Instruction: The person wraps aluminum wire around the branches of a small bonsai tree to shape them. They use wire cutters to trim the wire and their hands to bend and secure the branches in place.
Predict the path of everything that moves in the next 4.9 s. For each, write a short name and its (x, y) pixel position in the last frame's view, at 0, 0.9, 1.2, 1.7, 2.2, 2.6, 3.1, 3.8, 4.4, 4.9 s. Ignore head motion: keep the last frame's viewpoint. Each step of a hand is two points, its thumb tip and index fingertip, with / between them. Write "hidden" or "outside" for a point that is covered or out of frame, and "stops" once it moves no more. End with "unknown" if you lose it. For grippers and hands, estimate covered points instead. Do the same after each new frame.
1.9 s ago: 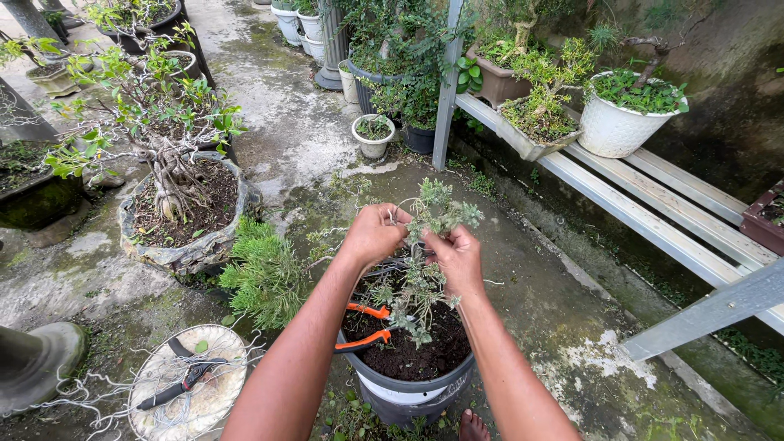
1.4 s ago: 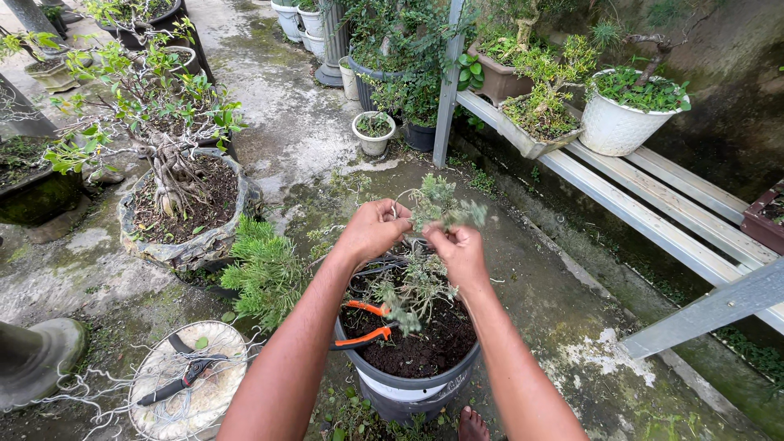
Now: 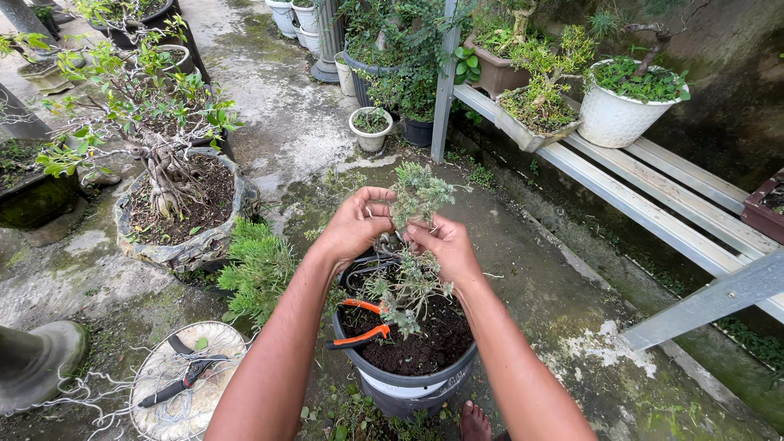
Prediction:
short piece of aluminum wire: (387, 211) (391, 197) (389, 206) (382, 208) (395, 207) (400, 198) hidden hidden hidden hidden
left hand: (393, 230)/(393, 198) (395, 221)/(380, 204) (396, 229)/(400, 202) (396, 224)/(391, 199) (395, 224)/(401, 198) (399, 211)/(401, 207) (396, 190)/(400, 206) (395, 204)/(398, 211) (393, 216)/(396, 205) (400, 214)/(403, 205)
right hand: (406, 231)/(409, 226) (409, 232)/(408, 224) (410, 233)/(409, 227) (425, 222)/(434, 218) (437, 219)/(426, 217) (429, 225)/(421, 214) (423, 215)/(427, 224) (421, 218)/(417, 223) (415, 211)/(415, 201) (419, 220)/(420, 217)

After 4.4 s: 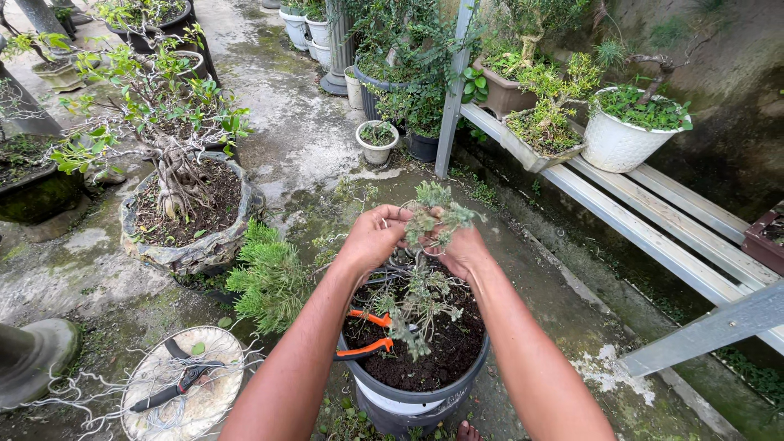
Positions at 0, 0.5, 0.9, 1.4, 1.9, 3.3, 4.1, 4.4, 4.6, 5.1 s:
left hand: (406, 229)/(409, 219) (411, 227)/(414, 219) (409, 232)/(414, 223) (382, 252)/(382, 220) outside outside unknown
right hand: (425, 225)/(425, 215) (429, 235)/(430, 232) (437, 238)/(444, 217) (490, 359)/(502, 324) outside outside (472, 321)/(483, 316) (482, 330)/(480, 334) (480, 345)/(483, 353) outside

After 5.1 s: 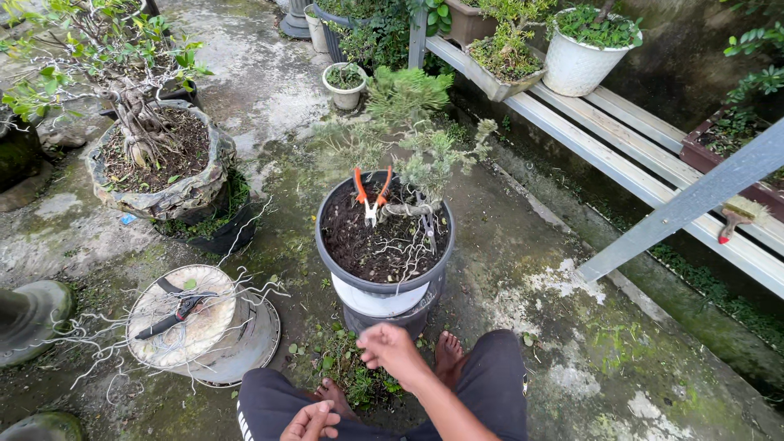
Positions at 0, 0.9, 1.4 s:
small bonsai tree in round grey pot: (385, 227) (390, 228) (401, 229)
left hand: (326, 407)/(333, 402) (419, 251)/(415, 221) (407, 215)/(396, 198)
right hand: (365, 342)/(361, 343) (407, 275)/(411, 288) (393, 282)/(395, 298)

